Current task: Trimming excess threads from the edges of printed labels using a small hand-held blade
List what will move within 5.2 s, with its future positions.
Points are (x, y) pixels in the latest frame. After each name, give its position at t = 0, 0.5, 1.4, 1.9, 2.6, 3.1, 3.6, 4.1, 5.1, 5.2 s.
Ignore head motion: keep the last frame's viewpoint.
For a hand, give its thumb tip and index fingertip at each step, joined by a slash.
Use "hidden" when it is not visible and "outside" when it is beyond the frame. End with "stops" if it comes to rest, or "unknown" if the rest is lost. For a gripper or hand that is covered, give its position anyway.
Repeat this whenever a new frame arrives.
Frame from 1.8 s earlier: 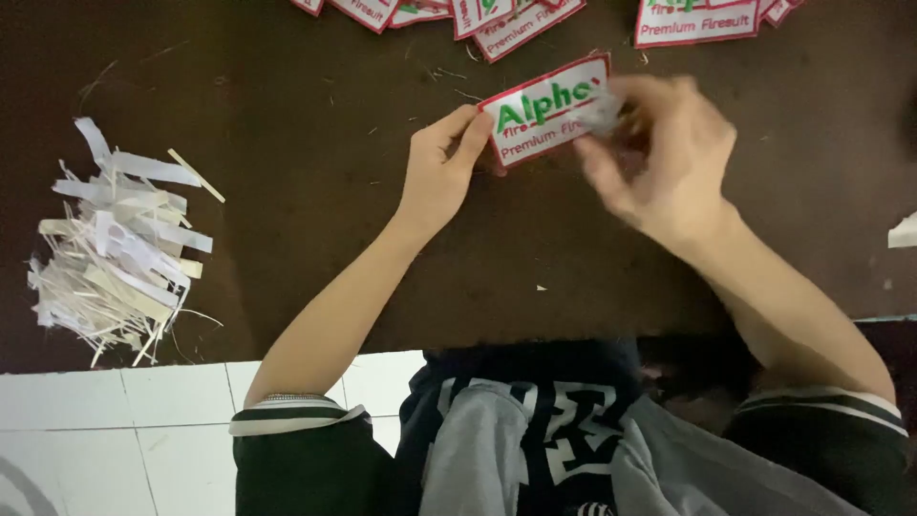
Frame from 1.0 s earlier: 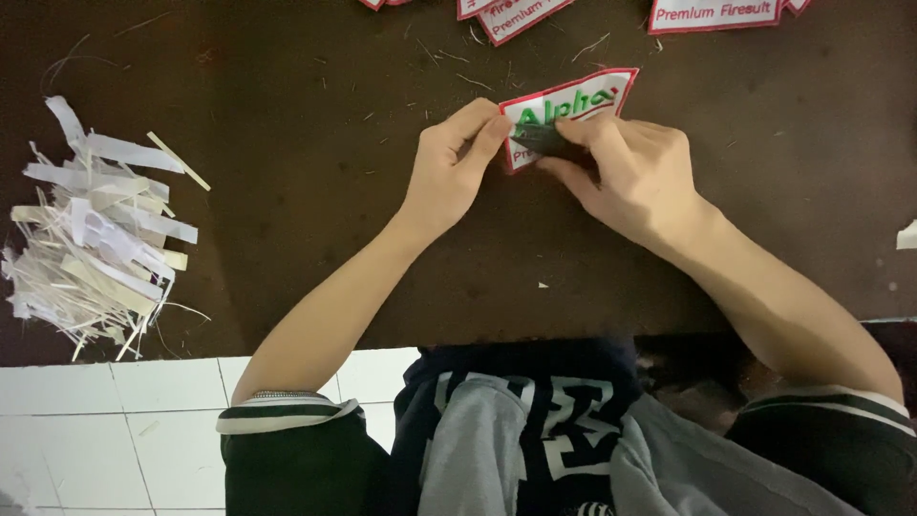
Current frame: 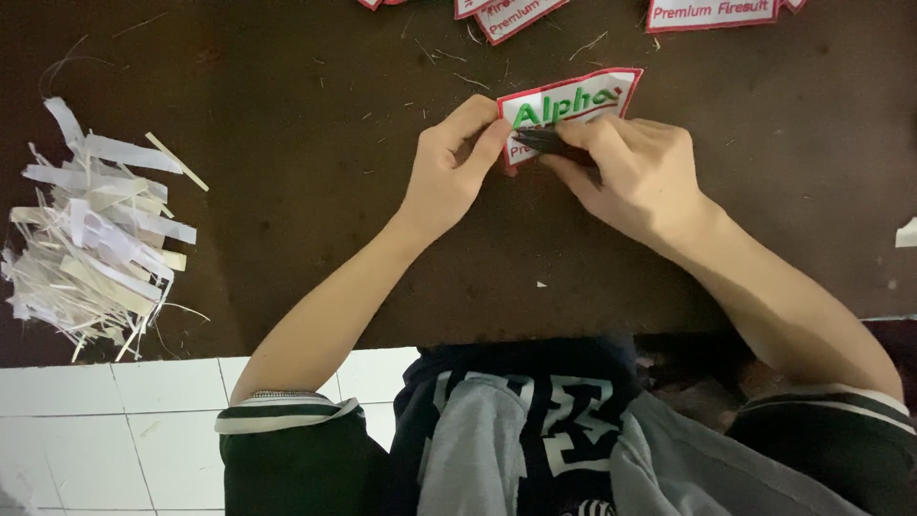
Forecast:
red-bordered Alpha embroidered label: (566, 116) (566, 115) (567, 112) (547, 80) (544, 86) (543, 86) (546, 84) (548, 89) (534, 73) (537, 74)
small metal thread snips: (556, 143) (558, 139) (550, 148) (582, 123) (580, 112) (579, 117) (582, 117) (585, 119) (572, 134) (568, 138)
left hand: (505, 124)/(515, 141) (502, 119)/(508, 143) (502, 119)/(503, 144) (489, 110)/(497, 110) (495, 125)/(503, 106) (495, 124)/(500, 106) (495, 123)/(501, 102) (495, 124)/(503, 109) (479, 110)/(475, 104) (483, 110)/(479, 107)
right hand: (548, 148)/(572, 136) (556, 144)/(578, 139) (543, 152)/(566, 149) (571, 134)/(600, 113) (562, 129)/(602, 105) (562, 123)/(596, 112) (574, 121)/(600, 113) (575, 131)/(611, 116) (561, 153)/(588, 123) (556, 157)/(583, 127)

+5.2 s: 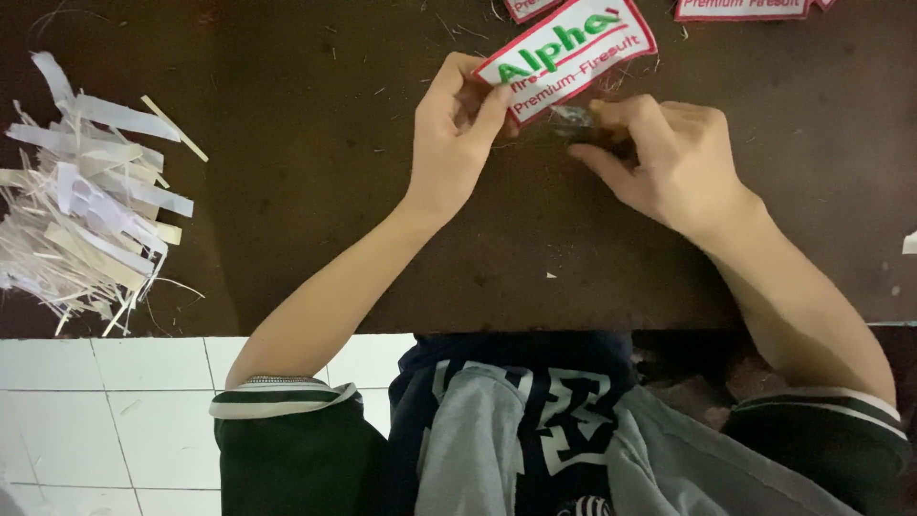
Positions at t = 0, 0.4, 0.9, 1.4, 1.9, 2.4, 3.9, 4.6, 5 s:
red-bordered Alpha embroidered label: (566, 56) (574, 52) (562, 49) (568, 84) (568, 106) (557, 90) (531, 98) (526, 121) (516, 115)
small metal thread snips: (589, 126) (571, 139) (578, 157) (602, 140) (578, 187) (593, 124) (647, 86) (611, 137) (617, 171)
left hand: (507, 91)/(502, 87) (516, 96)/(514, 92) (512, 94)/(508, 83) (551, 130)/(556, 123) (534, 120)/(535, 124) (531, 106)/(537, 103) (508, 101)/(498, 107) (544, 142)/(533, 129) (532, 118)/(530, 132)
right hand: (574, 146)/(607, 116) (561, 151)/(587, 124) (562, 176)/(597, 128) (584, 138)/(573, 144) (568, 191)/(582, 175) (583, 127)/(617, 124) (620, 106)/(657, 76) (571, 133)/(561, 146) (596, 167)/(578, 176)

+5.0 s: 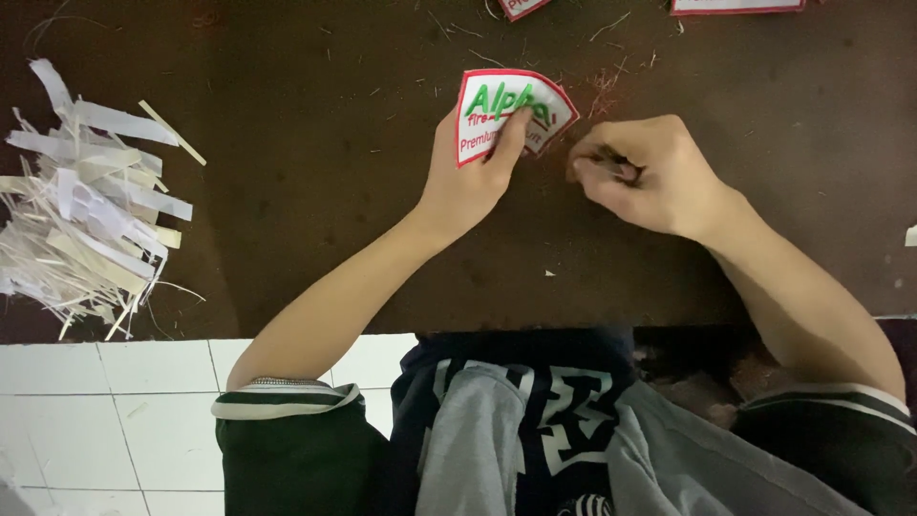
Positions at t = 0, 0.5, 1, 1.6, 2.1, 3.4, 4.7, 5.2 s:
red-bordered Alpha embroidered label: (510, 113) (492, 97) (470, 87) (479, 92) (487, 96) (502, 111) (512, 118) (508, 117)
small metal thread snips: (613, 168) (621, 98) (572, 156) (576, 147) (578, 147) (580, 152) (596, 122) (598, 117)
left hand: (526, 115)/(525, 130) (512, 106)/(521, 113) (489, 85)/(524, 137) (496, 95)/(518, 128) (505, 101)/(523, 136) (517, 114)/(521, 125) (526, 116)/(523, 155) (528, 116)/(528, 153)
right hand: (593, 164)/(575, 173) (601, 111)/(617, 100) (562, 174)/(576, 154) (568, 162)/(591, 144) (566, 155)/(588, 148) (571, 175)/(595, 131) (574, 124)/(610, 116) (579, 124)/(615, 119)

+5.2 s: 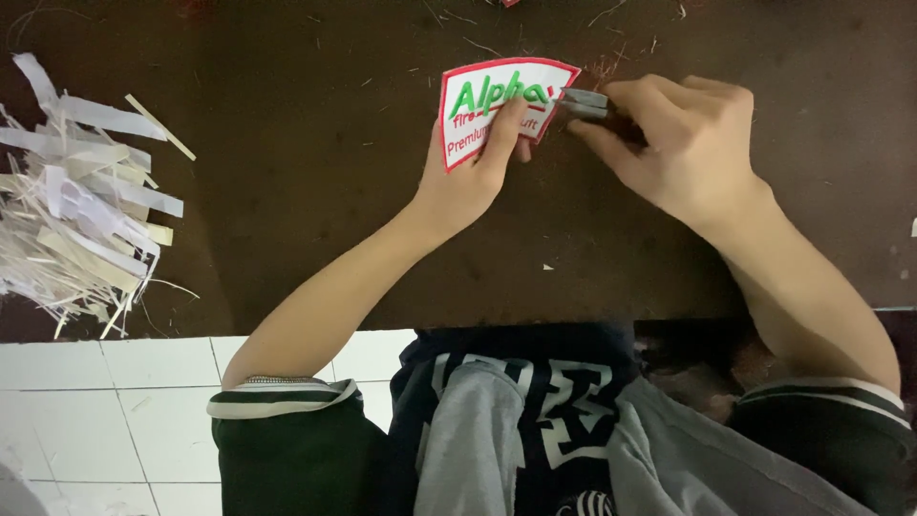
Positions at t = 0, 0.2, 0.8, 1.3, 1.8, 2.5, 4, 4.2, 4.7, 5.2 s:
red-bordered Alpha embroidered label: (503, 107) (505, 110) (497, 115) (501, 121) (502, 121) (494, 117) (496, 102) (502, 99) (558, 63) (549, 47)
small metal thread snips: (598, 106) (593, 106) (586, 108) (589, 114) (585, 117) (580, 117) (604, 124) (655, 78) (670, 72) (597, 96)
left hand: (523, 107)/(524, 145) (526, 110)/(523, 144) (530, 111)/(528, 139) (529, 116)/(527, 133) (531, 119)/(531, 134) (526, 113)/(521, 145) (508, 95)/(521, 122) (516, 99)/(528, 124) (500, 82)/(529, 94) (501, 78)/(514, 65)
right hand: (577, 114)/(615, 108) (573, 116)/(610, 107) (569, 119)/(599, 108) (573, 118)/(598, 115) (567, 123)/(597, 112) (564, 117)/(601, 114) (569, 125)/(574, 129) (623, 78)/(623, 39) (623, 64)/(652, 59) (582, 112)/(618, 98)

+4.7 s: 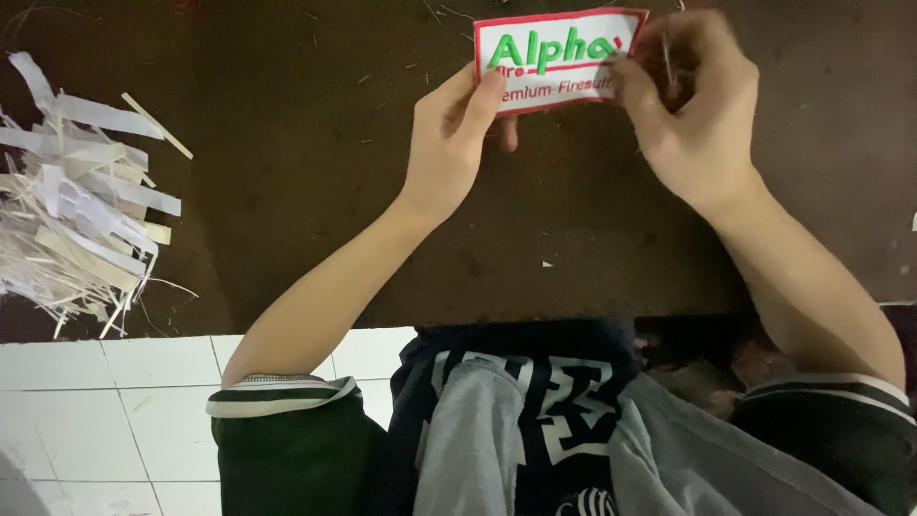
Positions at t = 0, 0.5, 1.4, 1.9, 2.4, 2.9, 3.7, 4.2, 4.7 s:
red-bordered Alpha embroidered label: (556, 60) (547, 45) (531, 64) (528, 61) (530, 62) (532, 64) (527, 52) (541, 42) (549, 46)
small metal thread snips: (669, 69) (596, 94) (576, 99) (577, 105) (574, 111) (574, 112) (557, 187) (566, 94) (571, 96)
left hand: (498, 80)/(527, 92) (499, 76)/(513, 63) (520, 98)/(517, 134) (518, 100)/(518, 136) (518, 98)/(526, 119) (523, 100)/(528, 120) (500, 88)/(509, 81) (507, 86)/(530, 86) (508, 91)/(515, 123)
right hand: (622, 61)/(651, 56) (580, 109)/(617, 96) (561, 123)/(597, 97) (566, 122)/(602, 116) (562, 133)/(597, 110) (569, 120)/(609, 129) (535, 206)/(552, 162) (555, 127)/(592, 94) (560, 123)/(596, 99)

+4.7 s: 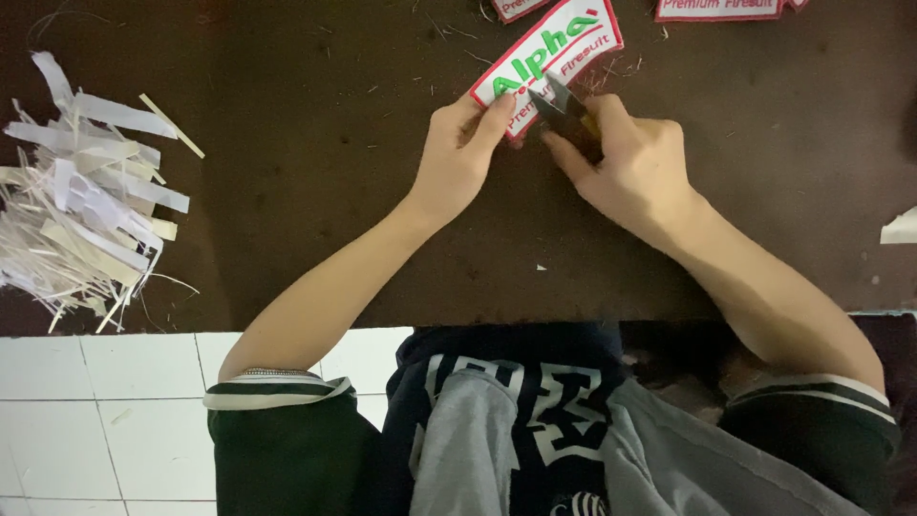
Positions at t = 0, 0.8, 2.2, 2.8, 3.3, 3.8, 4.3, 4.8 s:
small metal thread snips: (566, 110) (561, 109) (559, 114) (560, 112) (562, 116) (567, 117) (561, 122) (592, 90)
left hand: (509, 100)/(514, 130) (507, 98)/(508, 131) (510, 101)/(513, 109) (507, 98)/(515, 102) (513, 102)/(518, 105) (513, 102)/(518, 108) (517, 109)/(526, 105) (515, 107)/(528, 84)
right hand: (555, 135)/(589, 113) (550, 133)/(586, 119) (548, 139)/(579, 114) (555, 137)/(586, 115) (550, 139)/(583, 118) (562, 137)/(588, 124) (555, 137)/(584, 132) (571, 121)/(607, 102)

